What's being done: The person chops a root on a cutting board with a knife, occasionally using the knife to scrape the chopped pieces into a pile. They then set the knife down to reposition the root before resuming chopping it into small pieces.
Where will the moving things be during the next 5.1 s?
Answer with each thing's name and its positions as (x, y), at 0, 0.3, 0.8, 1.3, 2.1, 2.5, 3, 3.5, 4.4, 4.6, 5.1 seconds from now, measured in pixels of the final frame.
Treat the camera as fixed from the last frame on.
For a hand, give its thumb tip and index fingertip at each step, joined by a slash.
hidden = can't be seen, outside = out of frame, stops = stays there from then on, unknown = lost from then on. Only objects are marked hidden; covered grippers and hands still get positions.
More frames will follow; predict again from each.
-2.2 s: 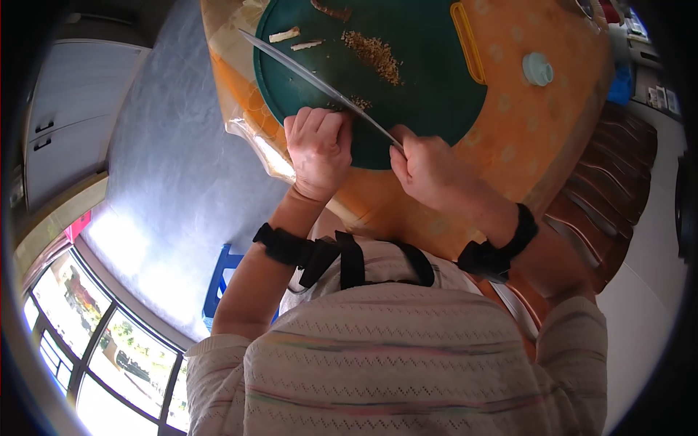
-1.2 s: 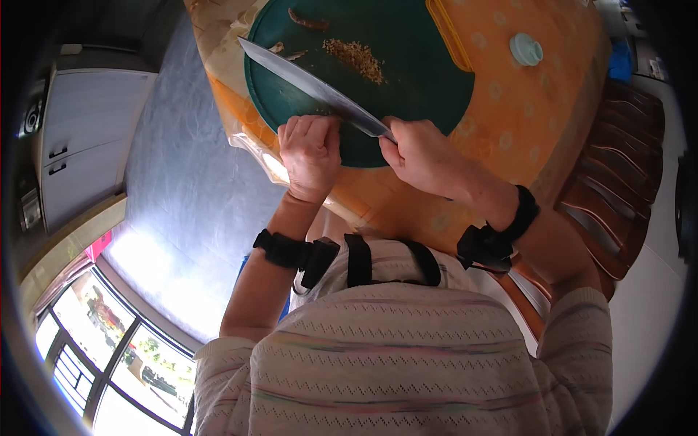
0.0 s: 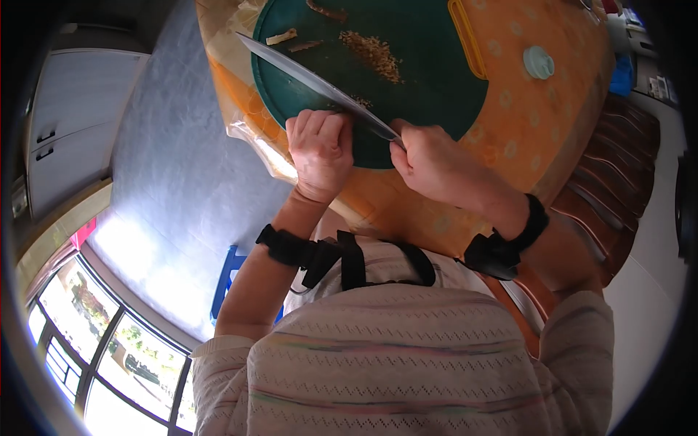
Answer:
large steel kitchen knife: (327, 90) (343, 85) (359, 90) (362, 83) (365, 81) (367, 83) (364, 86) (354, 89) (348, 91) (334, 91) (346, 90)
left hand: (345, 122)/(346, 124) (345, 120)/(348, 119) (329, 114)/(331, 107) (333, 112)/(334, 106) (328, 113)/(332, 107) (335, 114)/(337, 112) (343, 123)/(342, 112) (344, 123)/(344, 117) (342, 124)/(345, 119) stops
right hand: (396, 149)/(400, 150) (398, 140)/(403, 142) (406, 145)/(409, 148) (403, 144)/(407, 149) (408, 144)/(413, 150) (408, 147)/(414, 153) (406, 145)/(413, 151) (401, 150)/(409, 154) (398, 150)/(405, 151) (389, 150)/(396, 150) (399, 149)/(406, 152)

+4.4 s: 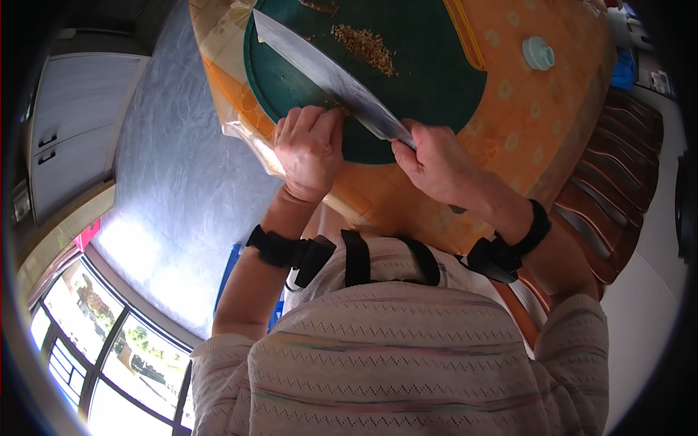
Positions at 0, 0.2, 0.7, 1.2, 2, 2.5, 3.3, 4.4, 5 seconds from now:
large steel kitchen knife: (340, 85) (326, 85) (338, 84) (322, 83) (335, 81) (335, 82) (333, 85) (305, 98) (318, 89)
right hand: (394, 143)/(402, 145) (385, 144)/(392, 143) (395, 143)/(402, 146) (383, 139)/(388, 140) (394, 140)/(402, 146) (396, 142)/(402, 147) (392, 141)/(398, 144) (382, 159)/(382, 148) (368, 142)/(386, 137)

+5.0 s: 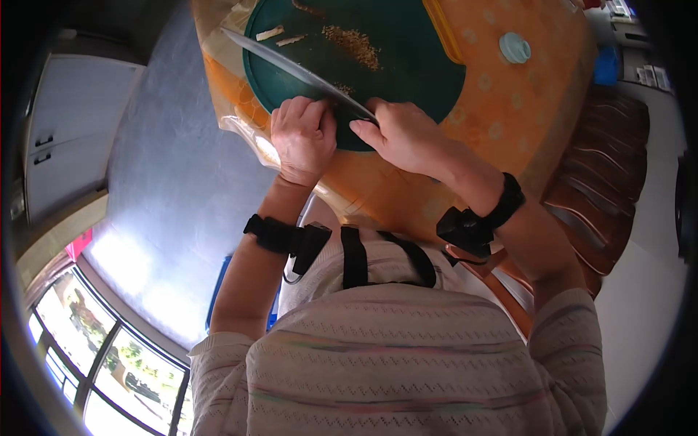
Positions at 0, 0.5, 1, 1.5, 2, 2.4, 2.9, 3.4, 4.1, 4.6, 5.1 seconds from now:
large steel kitchen knife: (311, 80) (318, 68) (323, 70) (319, 74) (322, 69) (319, 73) (325, 71) (307, 79) (317, 69) (316, 78) (325, 72)
right hand: (357, 126)/(373, 123) (369, 117)/(378, 113) (376, 125)/(386, 121) (374, 125)/(384, 121) (367, 117)/(379, 117) (370, 118)/(383, 120) (368, 116)/(379, 115) (374, 131)/(380, 125) (374, 124)/(378, 120) (377, 131)/(382, 127) (374, 118)/(385, 119)

